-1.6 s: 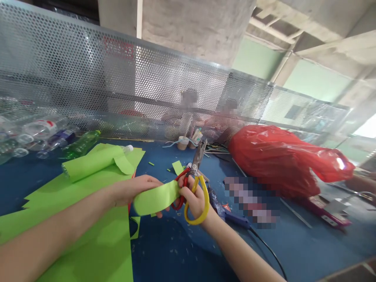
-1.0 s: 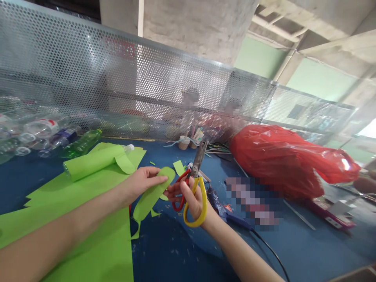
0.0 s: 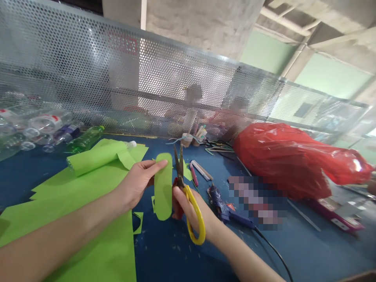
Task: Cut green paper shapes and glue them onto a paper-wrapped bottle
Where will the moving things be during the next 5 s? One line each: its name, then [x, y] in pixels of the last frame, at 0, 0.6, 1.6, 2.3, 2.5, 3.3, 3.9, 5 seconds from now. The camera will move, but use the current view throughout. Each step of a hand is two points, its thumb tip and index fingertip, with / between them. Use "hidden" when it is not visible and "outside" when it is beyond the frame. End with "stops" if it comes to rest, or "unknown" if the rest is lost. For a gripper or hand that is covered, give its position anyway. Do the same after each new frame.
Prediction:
scissors with red and yellow handles: [182, 187] [187, 185] [179, 197] [175, 196] [176, 197] [179, 196] [174, 181] [173, 180]
green paper strip with rounded ends: [163, 186] [155, 186] [151, 188] stops
rectangular green paper piece: [187, 171] [187, 171] [187, 171] [187, 171] [188, 169] [171, 223] [160, 210] [166, 221]
left hand: [169, 162]/[168, 169] [163, 166]/[162, 170] [149, 174]/[155, 162] [176, 162]/[179, 159] [183, 163]/[182, 162] [161, 221]/[168, 203] [160, 208]/[162, 184] [168, 256]/[172, 234]
right hand: [172, 189]/[176, 207] [174, 186]/[180, 198] [179, 201]/[190, 202] [184, 191]/[187, 197] [185, 191]/[188, 197] [178, 205]/[181, 193] [175, 183]/[178, 183] [183, 185]/[180, 183]

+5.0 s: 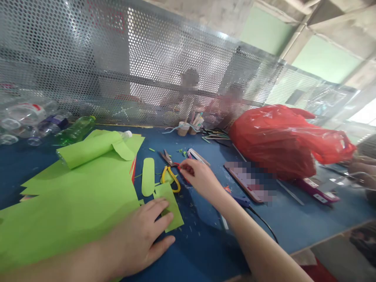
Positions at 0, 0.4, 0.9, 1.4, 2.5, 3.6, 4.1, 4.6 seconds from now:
purple pen: [190, 156] [189, 160] [185, 178] [177, 191] [180, 191] [183, 183] [179, 186] [177, 184]
left hand: [171, 237]/[174, 217] [170, 240]/[175, 221] [169, 228]/[172, 221] [165, 204]/[169, 206] [169, 203]/[176, 207] [166, 234]/[170, 218] [165, 229]/[171, 213] [168, 234]/[169, 212]
right hand: [183, 172]/[179, 170] [192, 163]/[189, 158] [177, 168]/[181, 177] [161, 193]/[170, 191] [162, 191]/[172, 195] [176, 185]/[175, 182] [165, 184]/[169, 184] [168, 179]/[177, 184]

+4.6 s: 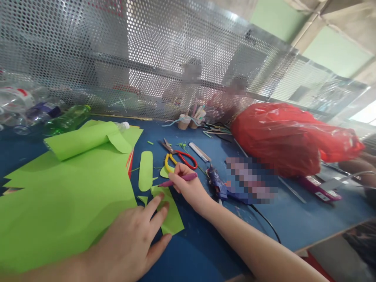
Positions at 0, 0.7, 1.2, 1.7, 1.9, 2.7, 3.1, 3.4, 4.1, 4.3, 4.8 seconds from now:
purple pen: [178, 180] [172, 180] [170, 180] [168, 182] [168, 181] [178, 175] [180, 176] [182, 177] [193, 172] [188, 177] [171, 184]
left hand: [167, 232]/[168, 208] [166, 230]/[168, 208] [166, 231]/[168, 207] [166, 230]/[171, 206] [166, 231]/[169, 207] [165, 231]/[169, 207] [166, 230]/[169, 207] [166, 231]/[169, 204] [147, 180]/[154, 176] [150, 186]/[157, 178] [160, 196]/[163, 185]
right hand: [167, 173]/[178, 179] [164, 176]/[175, 180] [164, 177]/[174, 181] [162, 180]/[172, 183] [161, 178]/[172, 182] [173, 174]/[181, 178] [175, 175]/[184, 178] [176, 174]/[186, 177] [183, 162]/[189, 171] [177, 169]/[186, 176] [172, 169]/[176, 182]

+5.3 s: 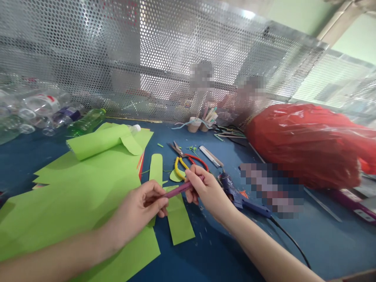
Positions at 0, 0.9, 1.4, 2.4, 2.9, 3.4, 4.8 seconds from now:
scissors with red and yellow handles: [184, 159] [184, 159] [184, 159] [186, 164] [187, 168] [190, 176] [190, 176]
rectangular green paper piece: [179, 216] [179, 216] [179, 216] [170, 196] [162, 165] [166, 165] [169, 168]
purple pen: [181, 189] [183, 192] [207, 162] [212, 159] stops
left hand: [168, 199]/[165, 200] [168, 199]/[164, 201] [173, 198]/[170, 184] [171, 187]/[169, 169] [171, 149]/[173, 153] [180, 146]/[176, 151] [178, 151]/[176, 157]
right hand: [184, 169]/[190, 182] [184, 171]/[189, 183] [201, 160]/[196, 154] [189, 172]/[193, 170] unknown

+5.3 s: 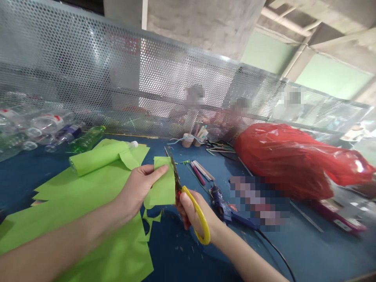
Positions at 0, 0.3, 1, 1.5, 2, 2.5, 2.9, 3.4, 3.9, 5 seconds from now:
scissors with red and yellow handles: [180, 188] [180, 188] [181, 187] [182, 186] [183, 184] [189, 181] [185, 183] [184, 182] [195, 175] [181, 189]
rectangular green paper piece: [163, 181] [163, 181] [158, 181] [154, 175] [155, 174] [160, 162] [161, 169] [157, 167] [162, 193] [144, 152]
left hand: [170, 166]/[171, 173] [170, 166]/[170, 171] [169, 166]/[168, 172] [167, 164]/[166, 168] [153, 151]/[167, 164] [132, 141]/[157, 152] [165, 162]/[163, 157] [163, 163]/[162, 159] [173, 189]/[175, 180] [156, 154]/[158, 156]
right hand: [178, 192]/[177, 206] [178, 193]/[178, 206] [180, 190]/[184, 207] [178, 190]/[185, 205] [183, 183]/[185, 205] [187, 180]/[187, 200] [182, 186]/[185, 202] [182, 183]/[181, 202] [177, 188]/[186, 185] [177, 193]/[179, 208]

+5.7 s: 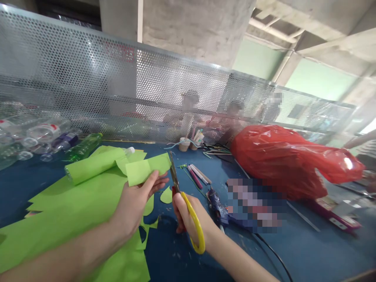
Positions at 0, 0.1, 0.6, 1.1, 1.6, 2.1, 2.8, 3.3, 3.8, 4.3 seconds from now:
rectangular green paper piece: [148, 168] [148, 169] [148, 169] [150, 170] [150, 170] [149, 170] [147, 167] [144, 164] [142, 159] [141, 156]
left hand: [160, 171]/[161, 170] [161, 172]/[162, 171] [161, 172]/[162, 172] [162, 173]/[164, 173] [162, 173]/[164, 173] [162, 172]/[163, 171] [159, 169]/[160, 169] [156, 167]/[159, 169] [153, 164]/[151, 170] [150, 162]/[149, 167]

